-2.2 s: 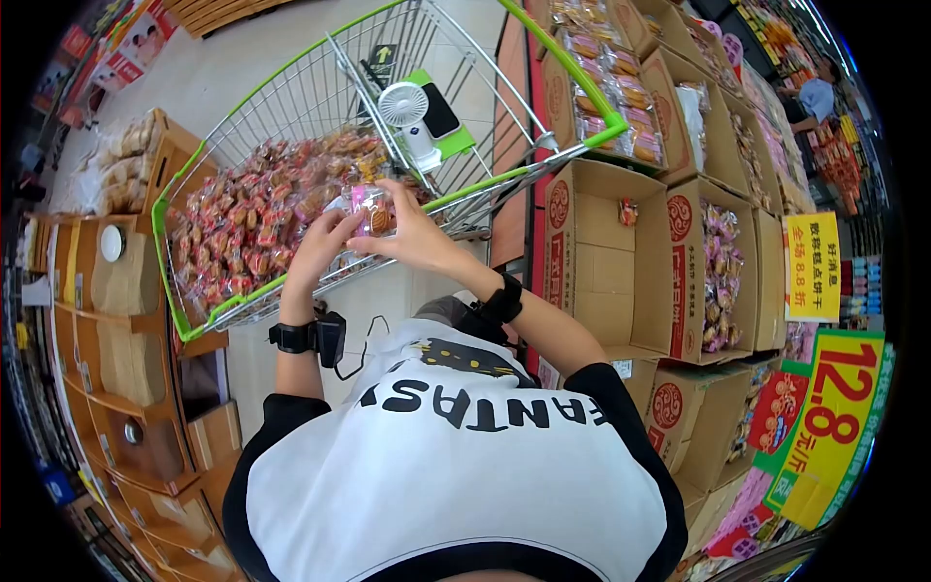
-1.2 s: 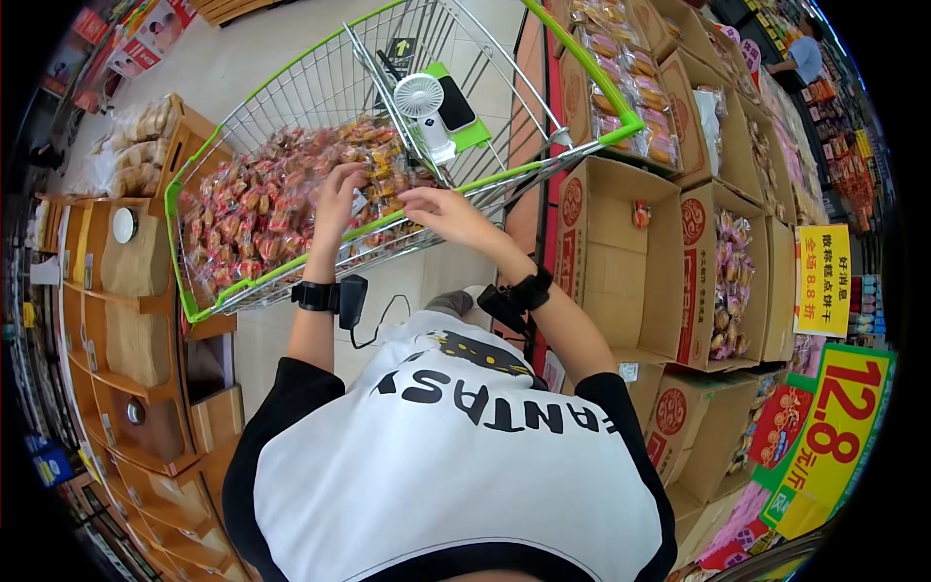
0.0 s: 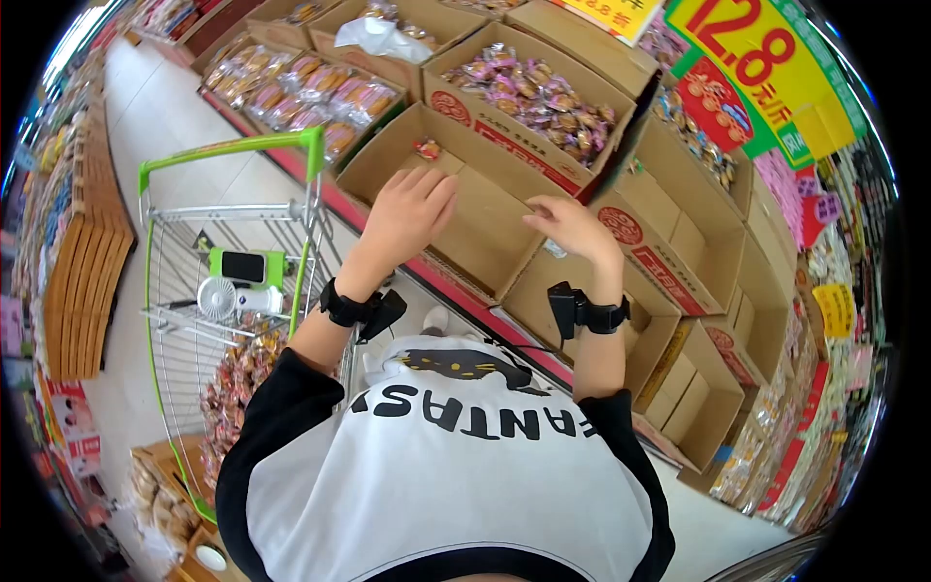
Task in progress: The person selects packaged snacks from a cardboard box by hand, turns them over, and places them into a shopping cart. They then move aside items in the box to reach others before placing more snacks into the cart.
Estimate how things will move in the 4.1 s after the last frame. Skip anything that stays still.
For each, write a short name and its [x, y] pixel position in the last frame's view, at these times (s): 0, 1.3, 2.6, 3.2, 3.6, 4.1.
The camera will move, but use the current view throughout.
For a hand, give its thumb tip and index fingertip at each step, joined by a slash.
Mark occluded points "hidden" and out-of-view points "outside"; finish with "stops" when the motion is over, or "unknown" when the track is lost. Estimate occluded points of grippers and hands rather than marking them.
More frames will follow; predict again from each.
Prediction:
left hand: [448, 193]/[454, 179] [559, 84]/[573, 67] [540, 115]/[556, 91] [528, 120]/[530, 98] [525, 117]/[515, 92] [542, 104]/[551, 81]
right hand: [530, 215]/[534, 200] [611, 100]/[614, 70] [570, 116]/[582, 85] stops

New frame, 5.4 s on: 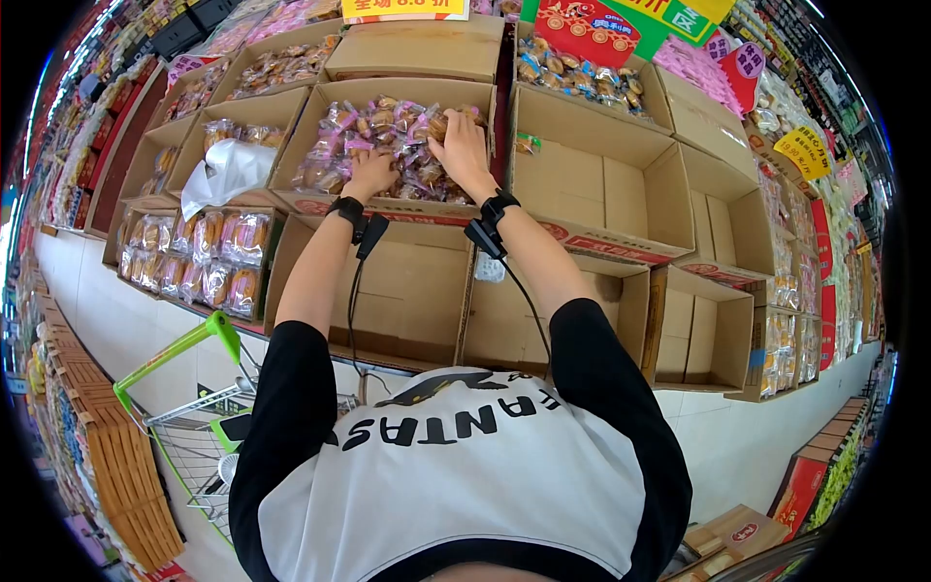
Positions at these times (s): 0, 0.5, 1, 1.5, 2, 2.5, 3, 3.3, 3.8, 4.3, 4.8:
pink-wrapped pastry packet: hidden [357, 149] [369, 138] [339, 186] [289, 267] [269, 376] [295, 423] [290, 463] [309, 502] [331, 523] [306, 521]
pink-wrapped pastry packet: [441, 128] [439, 129] [433, 136] [421, 138] [354, 228] [329, 334] [300, 417] [294, 459] [311, 494] [333, 516] [304, 514]
left hand: [396, 174]/[392, 153] [379, 170]/[365, 154] [384, 147]/[362, 116] [357, 193]/[312, 161] [306, 276]/[249, 251] [285, 376]/[226, 355] [299, 446]/[259, 417] [298, 476]/[262, 454] [298, 511]/[282, 493] [322, 536]/[315, 526] [298, 530]/[296, 521]
right hand: [433, 136]/[449, 110] [433, 138]/[448, 111] [424, 143]/[442, 117] [421, 136]/[419, 127] [368, 211]/[341, 208] [307, 303]/[297, 311] [267, 359]/[275, 394] [278, 441]/[277, 438] [306, 499]/[300, 483] [329, 518]/[322, 504] [308, 514]/[291, 496]

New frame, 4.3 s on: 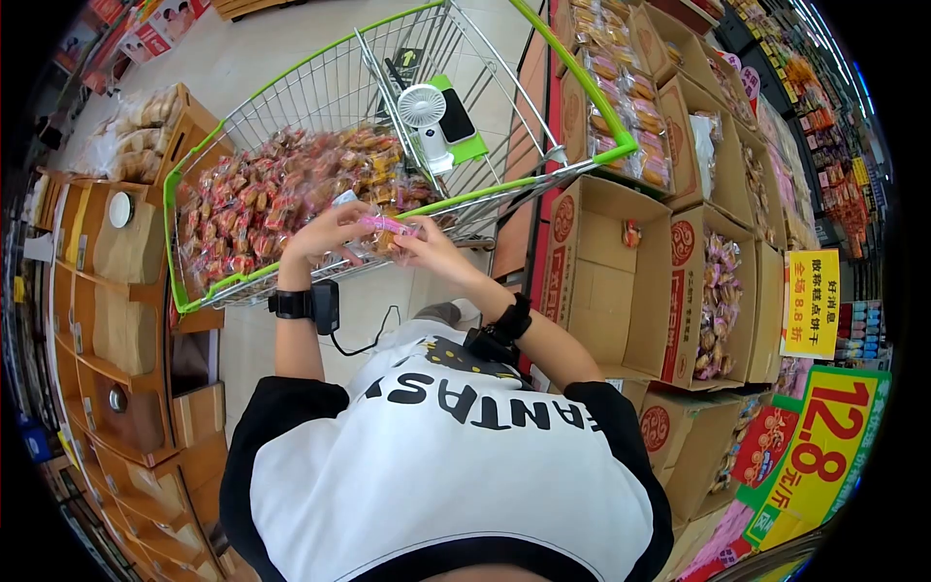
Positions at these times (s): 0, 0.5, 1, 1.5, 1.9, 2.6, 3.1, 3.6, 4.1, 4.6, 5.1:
pink-wrapped pastry packet: [384, 234] [379, 198] [368, 186] hidden hidden hidden hidden hidden hidden hidden hidden
pink-wrapped pastry packet: [396, 239] [390, 197] [378, 184] hidden hidden hidden hidden hidden hidden hidden hidden
left hand: [372, 222]/[375, 211] [365, 185]/[371, 181] [354, 171]/[361, 171] [339, 144]/[342, 137] [489, 145]/[498, 138] [669, 330]/[675, 334] [722, 353]/[723, 360] [760, 343]/[759, 344] [722, 345]/[728, 346] [706, 346]/[708, 347] [704, 345]/[707, 347]
right hand: [396, 233]/[401, 220] [403, 207]/[412, 182] [389, 191]/[390, 175] [483, 211]/[461, 196] [600, 226]/[583, 206] [718, 376]/[719, 357] [778, 429]/[782, 412] [769, 382]/[770, 379] [734, 368]/[743, 365] [714, 368]/[716, 370] [711, 371]/[728, 366]

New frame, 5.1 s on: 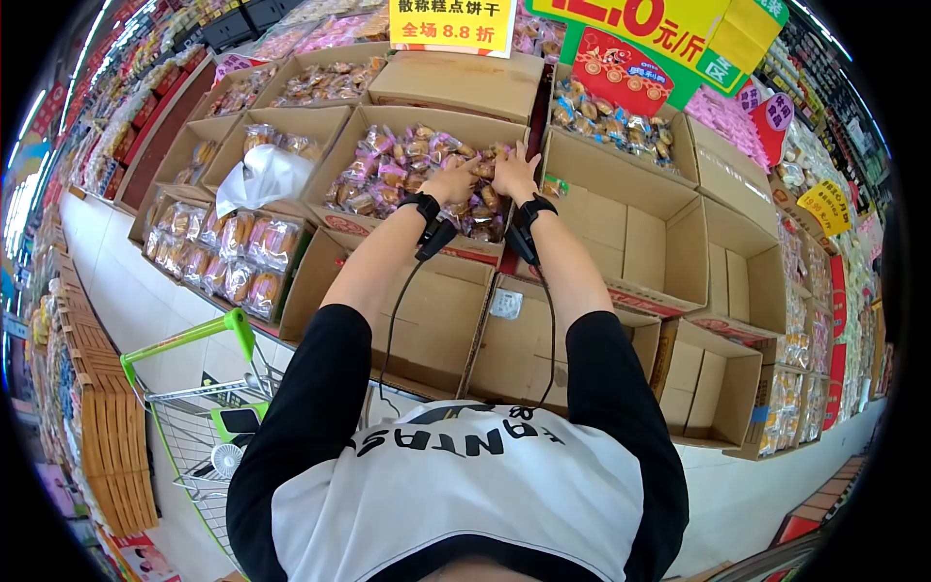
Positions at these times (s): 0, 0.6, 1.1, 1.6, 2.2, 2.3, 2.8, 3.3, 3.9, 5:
pink-wrapped pastry packet: hidden hidden hidden hidden hidden hidden hidden hidden [411, 208] [351, 349]
pink-wrapped pastry packet: hidden hidden hidden hidden hidden hidden [462, 199] [477, 195] [466, 217] [368, 321]
left hand: [468, 189]/[473, 181] [470, 190]/[475, 181] [425, 201]/[443, 182] [410, 219]/[424, 201] [428, 209]/[429, 205] [429, 200]/[427, 199] [423, 206]/[418, 202] [423, 215]/[419, 208] [393, 207]/[390, 197] [325, 345]/[320, 340]
right hand: [502, 177]/[503, 148] [502, 171]/[502, 166] [504, 174]/[503, 165] [496, 160]/[495, 156] [481, 182]/[475, 180] [480, 185]/[474, 182] [483, 184]/[482, 181] [496, 193]/[498, 192] [480, 224]/[484, 212] [383, 346]/[387, 328]

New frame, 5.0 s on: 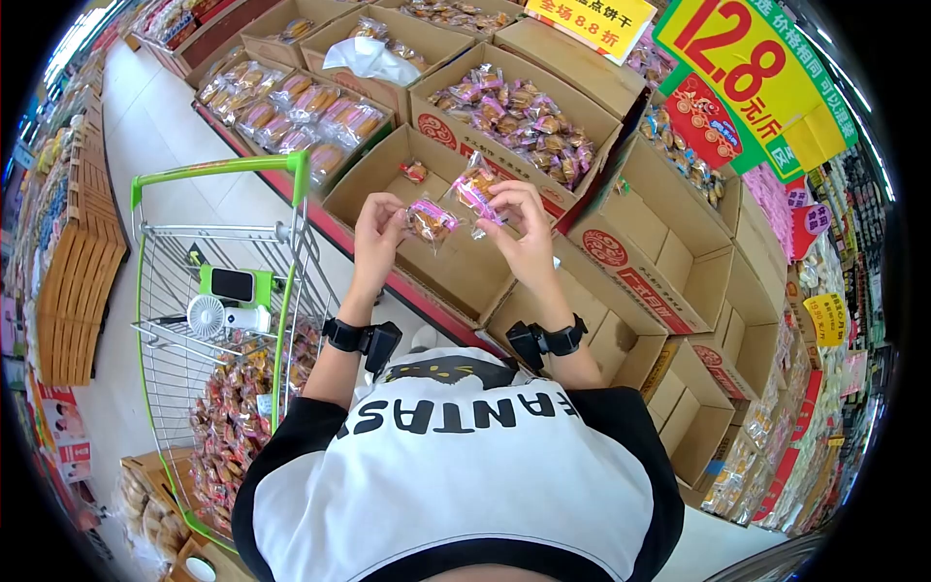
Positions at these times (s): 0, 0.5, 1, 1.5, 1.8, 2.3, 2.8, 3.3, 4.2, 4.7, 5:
pink-wrapped pastry packet: [429, 221] [358, 233] [326, 263] [318, 272] [315, 292] [260, 339] [278, 381] [280, 391] hidden hidden hidden
pink-wrapped pastry packet: [479, 189] [424, 210] [378, 230] [329, 254] [308, 266] [257, 330] [277, 372] [279, 384] hidden hidden hidden
left hand: [404, 207]/[402, 200] [326, 234]/[322, 229] [291, 265]/[287, 263] [295, 278]/[292, 271] [307, 310]/[288, 282] [248, 354]/[244, 348] [274, 395]/[274, 401] [274, 402]/[272, 380] [222, 401]/[225, 398] [206, 358]/[209, 345] [285, 306]/[296, 295]
right hand: [481, 219]/[494, 202] [432, 234]/[447, 193] [371, 257]/[371, 214] [323, 293]/[330, 228] [308, 281]/[305, 235] [266, 328]/[252, 295] [275, 393]/[257, 363] [275, 390]/[274, 365] [263, 367]/[258, 363] [297, 336]/[292, 341] [325, 299]/[315, 301]

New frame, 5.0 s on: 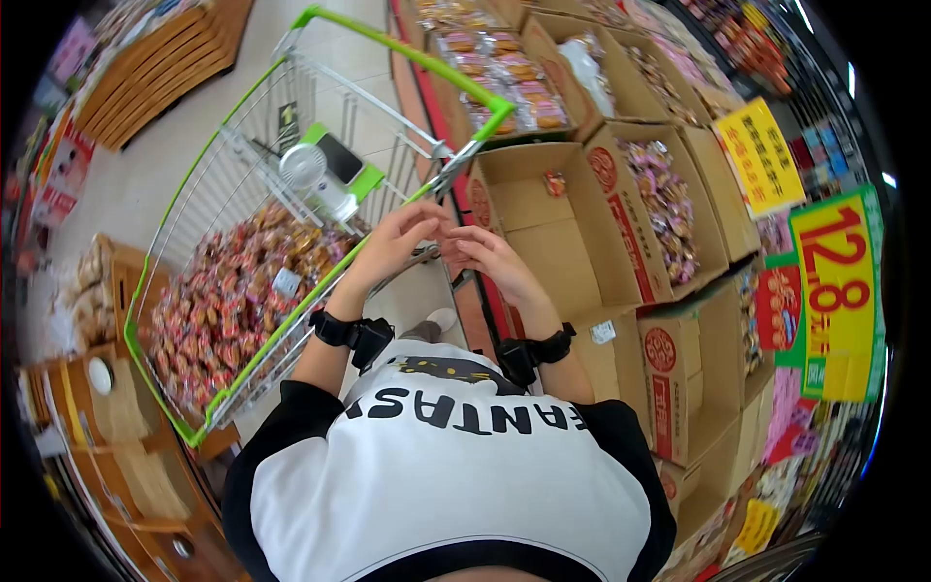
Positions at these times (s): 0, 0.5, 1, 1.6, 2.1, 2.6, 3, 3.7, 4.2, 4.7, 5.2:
pink-wrapped pastry packet: hidden hidden hidden hidden hidden hidden hidden [690, 256] [707, 246] [697, 244] [658, 243]
left hand: [433, 218]/[446, 215] [534, 235]/[543, 239] [613, 259]/[616, 266] [680, 248]/[680, 256] [699, 241]/[698, 249] [679, 245]/[679, 252] [673, 239]/[673, 245] [669, 239]/[670, 245] [671, 233]/[676, 239] [675, 256]/[689, 228] [633, 263]/[650, 221]
right hand: [463, 237]/[447, 231] [568, 254]/[554, 244] [699, 300]/[695, 288] [808, 298]/[806, 285] [705, 258]/[706, 258] [674, 267]/[686, 267] [668, 265]/[683, 270] [668, 268]/[683, 266] [701, 247]/[708, 253] [689, 249]/[699, 252] [644, 248]/[662, 241]

